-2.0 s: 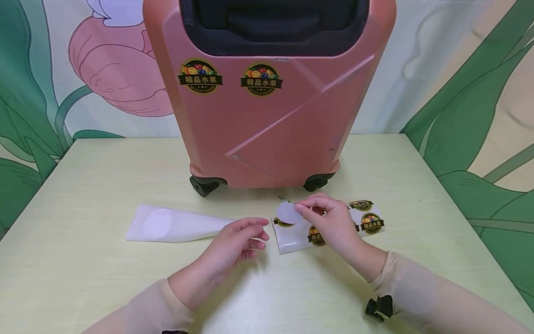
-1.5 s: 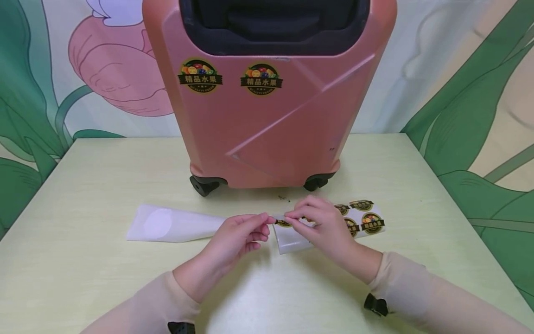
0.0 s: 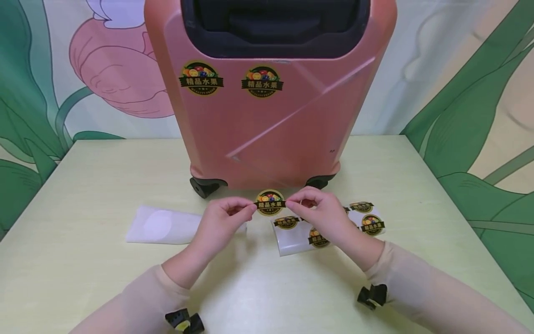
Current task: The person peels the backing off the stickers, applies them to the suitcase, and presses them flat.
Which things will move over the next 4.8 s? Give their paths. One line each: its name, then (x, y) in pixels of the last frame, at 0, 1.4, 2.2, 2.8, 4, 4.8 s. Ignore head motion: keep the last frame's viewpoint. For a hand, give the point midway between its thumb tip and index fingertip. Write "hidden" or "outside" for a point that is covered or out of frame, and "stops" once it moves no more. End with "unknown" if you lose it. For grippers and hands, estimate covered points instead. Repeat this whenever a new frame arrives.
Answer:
round black and gold fruit sticker: (270, 202) (240, 128) (232, 119) stops
left hand: (257, 205) (224, 164) (233, 158) (235, 152) (229, 148) (231, 134)
right hand: (285, 201) (259, 139) (252, 131) (251, 131) (258, 126) (278, 69)

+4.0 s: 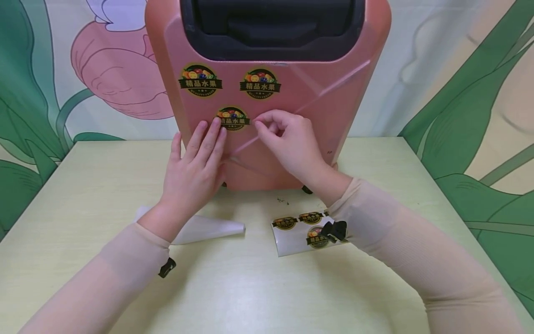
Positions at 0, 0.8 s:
left hand: (228, 148) (230, 135)
right hand: (257, 127) (276, 72)

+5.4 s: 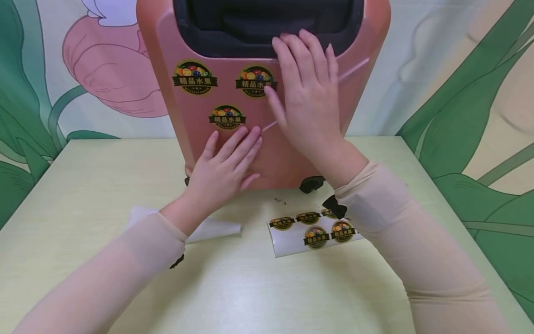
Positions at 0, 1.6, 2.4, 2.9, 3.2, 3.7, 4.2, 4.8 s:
left hand: (260, 152) (239, 154) (259, 149) (265, 187) (268, 208) (265, 224) (263, 224) (275, 225)

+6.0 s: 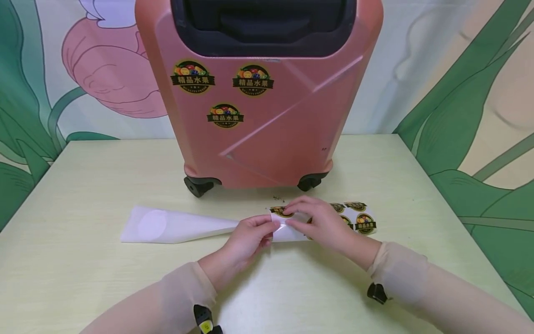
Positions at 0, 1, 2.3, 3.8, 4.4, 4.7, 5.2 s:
right hand: (283, 215) (280, 216) (281, 211) (282, 205) (283, 203) stops

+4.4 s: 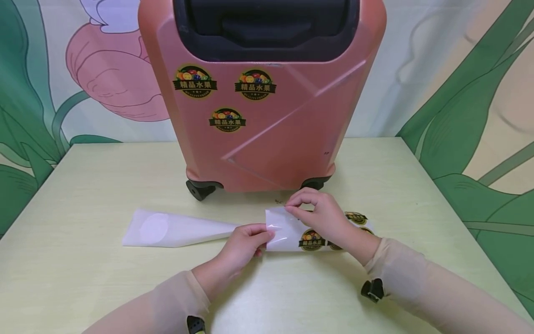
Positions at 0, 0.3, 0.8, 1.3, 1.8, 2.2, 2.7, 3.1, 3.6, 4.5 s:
left hand: (276, 227) (275, 227) (274, 228) (274, 228) (273, 230) (272, 231) (269, 228) (265, 229) (259, 233) (265, 227)

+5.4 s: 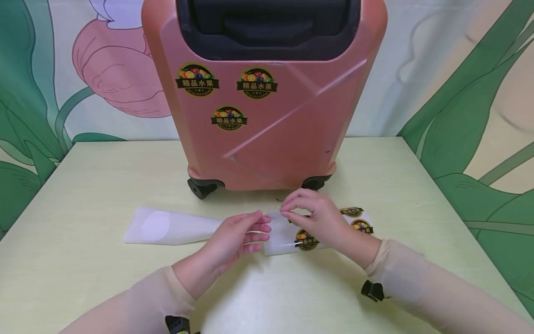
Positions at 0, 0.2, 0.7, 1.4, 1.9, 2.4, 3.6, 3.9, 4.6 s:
round black and gold fruit sticker: (277, 215) (274, 214) (274, 210) (275, 207) (275, 208) (273, 206) (266, 193) (264, 182) (257, 162)
left hand: (267, 213) (268, 212) (268, 209) (265, 210) (264, 211) (261, 209) (247, 190) (247, 196) (252, 201)
right hand: (281, 212) (280, 215) (280, 217) (283, 209) (287, 203) (285, 205) (280, 195) (278, 185) (272, 167)

